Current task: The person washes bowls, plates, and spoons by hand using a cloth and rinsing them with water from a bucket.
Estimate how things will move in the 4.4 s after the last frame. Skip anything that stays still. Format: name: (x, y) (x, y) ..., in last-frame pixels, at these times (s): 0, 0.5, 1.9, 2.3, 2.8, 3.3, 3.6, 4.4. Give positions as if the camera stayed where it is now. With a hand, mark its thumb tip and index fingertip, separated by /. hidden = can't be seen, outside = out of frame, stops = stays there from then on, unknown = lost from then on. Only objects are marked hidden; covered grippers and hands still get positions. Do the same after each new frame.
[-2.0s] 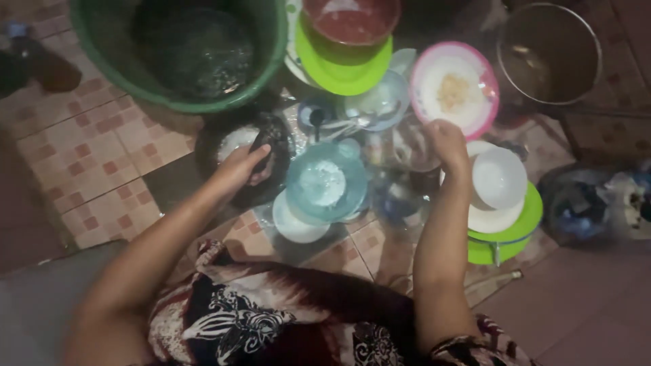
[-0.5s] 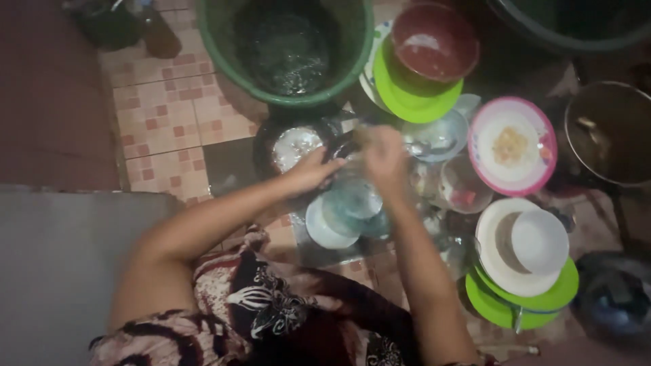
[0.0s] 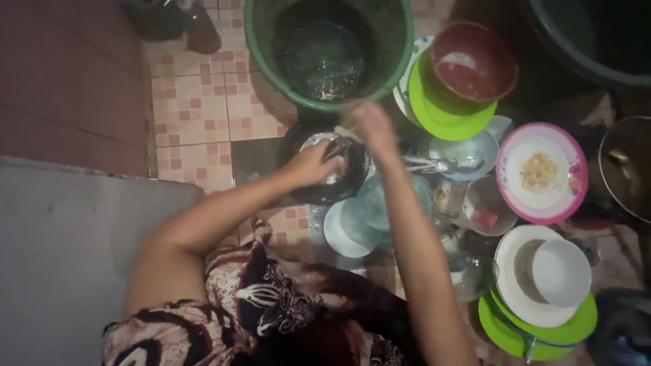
black stone pestle: (337, 156) (334, 138) (323, 123) (315, 142) (342, 149) (335, 144) (330, 131) hidden
yellowish soapy dishcloth: (348, 129) (340, 120) (325, 149) (317, 152) (337, 131) (350, 119) (330, 159) hidden
left hand: (336, 163)/(331, 149) (322, 138)/(338, 153) (311, 124)/(330, 130) (309, 124)/(324, 127) (344, 161)/(340, 164) (327, 142)/(326, 139) (332, 134)/(320, 117) (373, 193)/(376, 151)
right hand: (356, 119)/(351, 118) (357, 121)/(347, 118) (316, 142)/(320, 135) (312, 163)/(311, 141) (358, 120)/(346, 120) (356, 125)/(349, 115) (341, 141)/(331, 137) (379, 154)/(391, 144)

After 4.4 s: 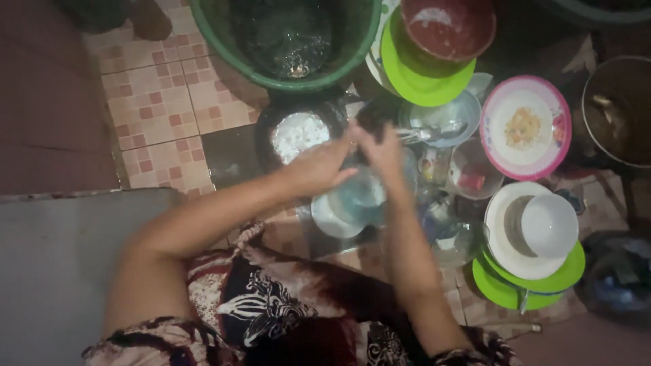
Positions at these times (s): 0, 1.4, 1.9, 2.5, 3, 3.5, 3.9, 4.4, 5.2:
round black stone mortar: (301, 137) (301, 137) (301, 137) (289, 147) (287, 153) (287, 155) (276, 160) (286, 159) (277, 157)
yellowish soapy dishcloth: hidden (447, 184) (452, 164) (462, 128) (387, 133) (334, 136) (308, 141) (332, 150) (473, 128)
left hand: (354, 172)/(351, 127) (315, 161)/(318, 153) (258, 147)/(241, 144) (260, 161)/(259, 165) (262, 169)/(268, 175) (261, 176)/(263, 184) (247, 172)/(254, 181) (251, 176)/(257, 187) (302, 146)/(289, 147)
right hand: (355, 129)/(367, 117) (444, 177)/(451, 178) (445, 170)/(457, 169) (463, 127)/(464, 122) (316, 125)/(315, 114) (318, 136)/(327, 137) (292, 131)/(311, 128) (321, 143)/(333, 144) (461, 123)/(466, 131)

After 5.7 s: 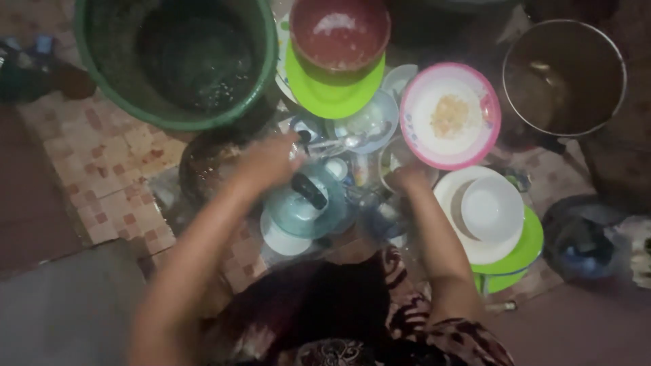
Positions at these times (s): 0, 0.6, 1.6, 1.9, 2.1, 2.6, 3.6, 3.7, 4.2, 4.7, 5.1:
pink scrub brush: hidden hidden hidden (360, 182) (248, 179) (146, 198) (193, 182) (178, 181) (179, 206) (155, 218) (158, 193)
left hand: (305, 156)/(297, 140) (226, 177)/(231, 173) (281, 201)/(281, 193) (250, 193)/(252, 187) (198, 215)/(202, 208) (170, 244)/(171, 242) (103, 259)/(108, 253) (102, 257)/(103, 250) (85, 258)/(81, 251) stops
right hand: (389, 179)/(398, 174) (399, 157)/(407, 149) (415, 175)/(419, 172) (374, 177)/(377, 165) (251, 164)/(244, 151) (140, 178)/(159, 185) (199, 185)/(199, 162) (187, 178)/(185, 168) (179, 199)/(178, 193) (153, 214)/(158, 207) (157, 186)/(157, 179)

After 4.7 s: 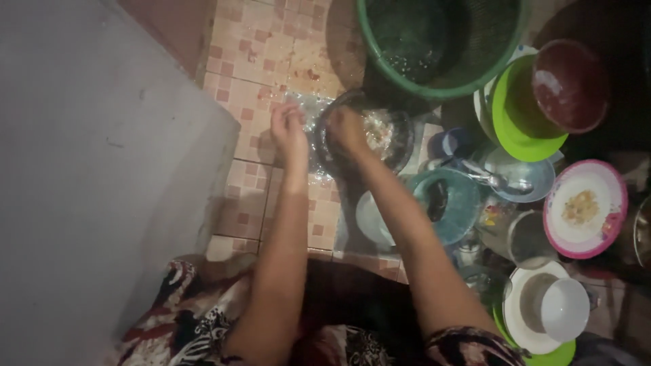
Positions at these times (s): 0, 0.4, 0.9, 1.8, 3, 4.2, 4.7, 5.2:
pink scrub brush: (335, 124) (368, 109) (372, 105) (345, 132) (367, 105) (352, 102) (355, 136) (369, 144)
left hand: (293, 110)/(294, 104) (297, 108)/(298, 101) (296, 106)/(299, 98) (298, 103)/(300, 96) (297, 96)/(299, 88) (295, 101)/(297, 93) (309, 100)/(311, 92) (374, 108)/(375, 102)
right hand: (330, 120)/(334, 118) (365, 104)/(363, 99) (361, 112)/(364, 104) (344, 130)/(349, 128) (363, 101)/(367, 97) (357, 96)/(357, 94) (359, 127)/(357, 125) (511, 200)/(512, 191)

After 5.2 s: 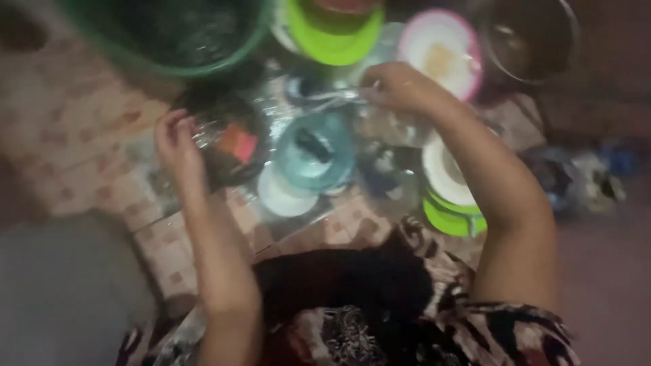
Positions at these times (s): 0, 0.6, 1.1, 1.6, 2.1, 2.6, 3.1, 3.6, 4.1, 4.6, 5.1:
yellowish soapy dishcloth: hidden (360, 130) (369, 138) (379, 131) (391, 121) (229, 137) (163, 129) (352, 88) hidden hidden hidden
left hand: (187, 121)/(184, 114) (319, 142)/(317, 135) (319, 135)/(317, 128) (311, 127)/(306, 117) (211, 143)/(212, 135) (187, 139)/(191, 133) (134, 127)/(159, 111) (195, 127)/(191, 117) (236, 109)/(233, 100) (222, 85)/(214, 73) outside
right hand: (369, 99)/(368, 89) (380, 133)/(376, 125) (376, 135)/(380, 129) (385, 128)/(386, 119) (393, 120)/(387, 107) (214, 139)/(236, 145) (142, 125)/(160, 129) (351, 94)/(351, 72) (401, 120)/(398, 111) (359, 72)/(357, 61) outside

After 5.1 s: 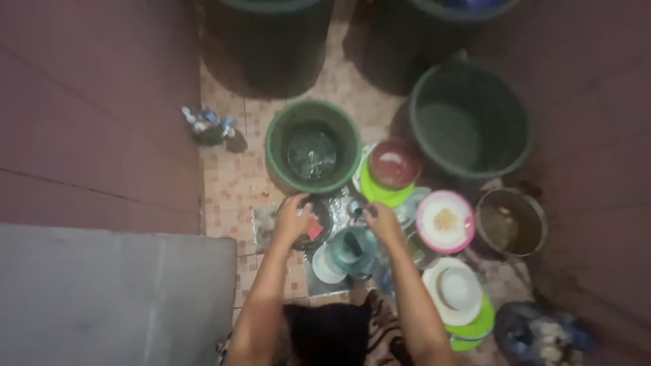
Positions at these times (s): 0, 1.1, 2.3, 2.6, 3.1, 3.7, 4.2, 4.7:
left hand: (308, 206)/(305, 195) (192, 213)/(184, 194) (196, 69)/(200, 53) (251, 41)/(256, 26) (310, 23)/(315, 15) outside outside outside
right hand: (365, 212)/(368, 207) (491, 238)/(490, 233) (438, 245)/(440, 241) (442, 207)/(444, 205) (419, 123)/(422, 121) (397, 33)/(397, 33) (385, 30)/(384, 32) outside

